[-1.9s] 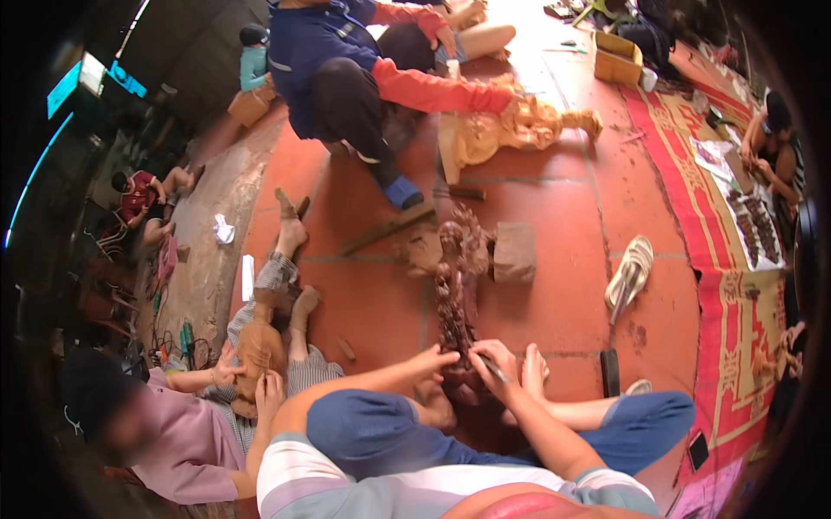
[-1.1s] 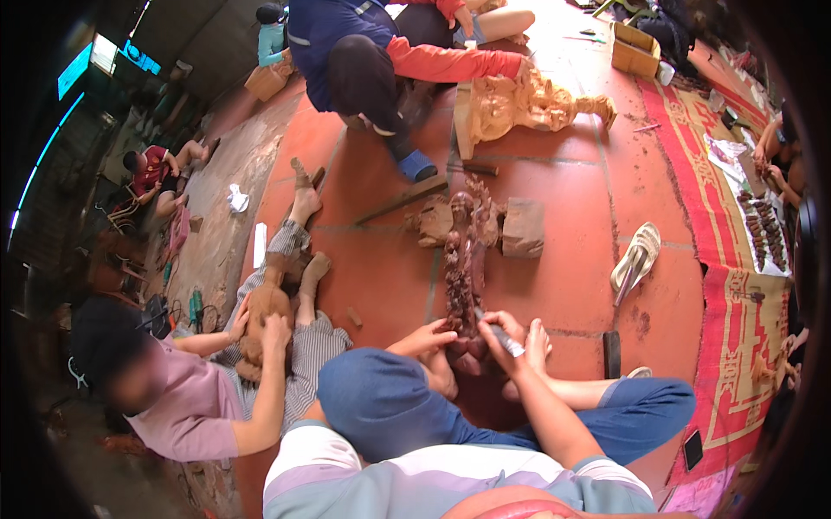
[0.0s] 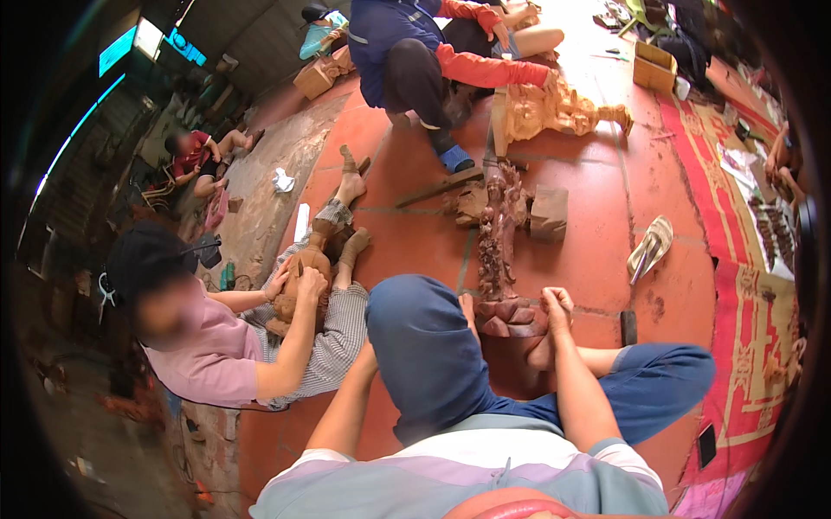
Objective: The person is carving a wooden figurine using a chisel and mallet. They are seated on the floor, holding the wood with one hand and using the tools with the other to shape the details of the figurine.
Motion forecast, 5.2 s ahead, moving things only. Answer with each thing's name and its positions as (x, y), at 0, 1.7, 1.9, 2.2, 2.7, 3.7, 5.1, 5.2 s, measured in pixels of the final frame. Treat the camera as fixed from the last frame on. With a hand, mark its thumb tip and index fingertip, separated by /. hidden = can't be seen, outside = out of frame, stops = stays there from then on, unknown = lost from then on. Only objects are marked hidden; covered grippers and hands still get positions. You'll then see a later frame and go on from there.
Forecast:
flat steel chisel: (565, 311) (537, 273) (477, 221) (541, 274) (527, 267) (543, 273) (541, 283) (542, 283)
right hand: (545, 288)/(545, 289) (515, 253)/(514, 252) (454, 212)/(456, 206) (524, 253)/(522, 256) (518, 250)/(519, 251) (530, 256)/(533, 254) (530, 270)/(534, 269) (527, 271)/(531, 271)

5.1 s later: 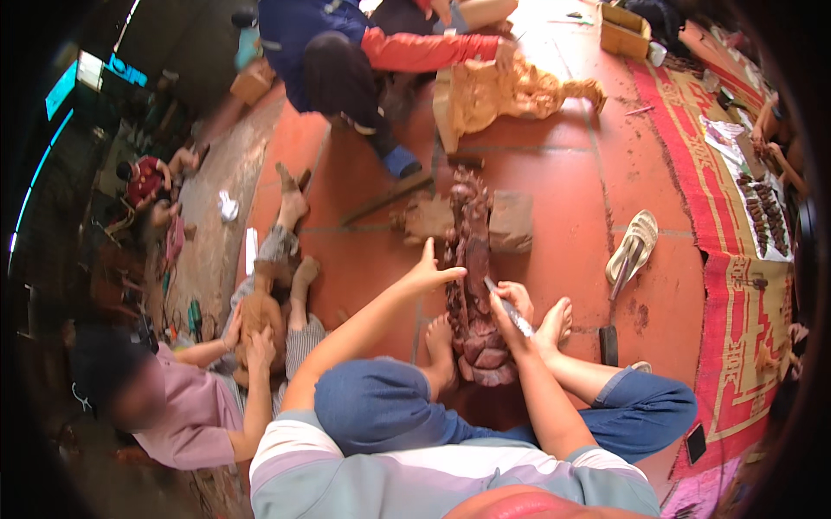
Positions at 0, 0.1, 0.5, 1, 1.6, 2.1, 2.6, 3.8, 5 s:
dark red wooden figurine: (473, 275) (474, 269) (474, 271) (459, 277) (459, 285) (460, 270) (467, 259) (476, 255) (467, 265)
flat steel chisel: (510, 310) (512, 311) (519, 288) (522, 285) (519, 290) (509, 287) (497, 295) (490, 292) (500, 285)
left hand: (467, 270)/(427, 238) (475, 291)/(437, 255) (487, 298)/(456, 270) (490, 298)/(463, 271) (492, 306)/(464, 271) (481, 306)/(457, 273) (474, 308)/(454, 280) (471, 306)/(456, 282) (476, 304)/(445, 266)
right hand: (497, 296)/(502, 294) (493, 298)/(498, 297) (501, 271)/(505, 270) (500, 266)/(504, 262) (506, 271)/(508, 264) (493, 265)/(496, 260) (484, 270)/(489, 267) stops

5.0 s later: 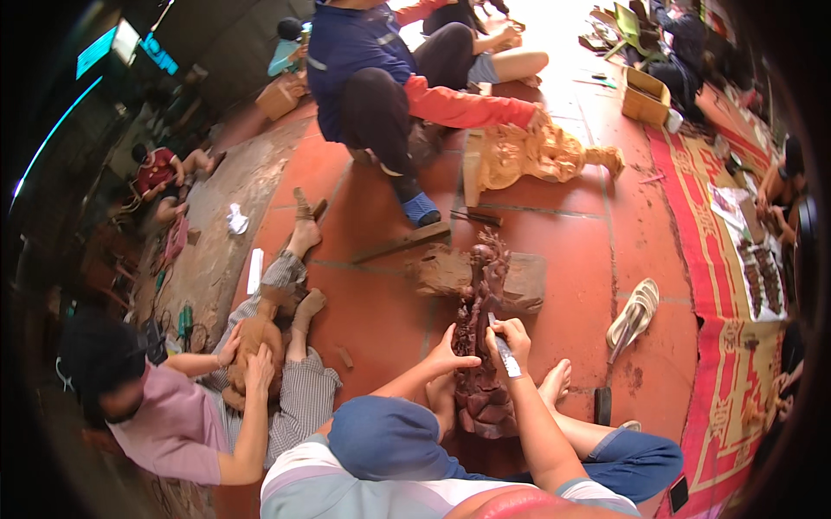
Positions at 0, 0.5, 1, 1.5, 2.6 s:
flat steel chisel: (504, 349) (522, 355) (514, 348) (519, 350) (496, 357)
left hand: (478, 364)/(450, 323) (494, 364)/(473, 321) (486, 364)/(459, 323) (485, 365)/(457, 325) (475, 365)/(451, 327)

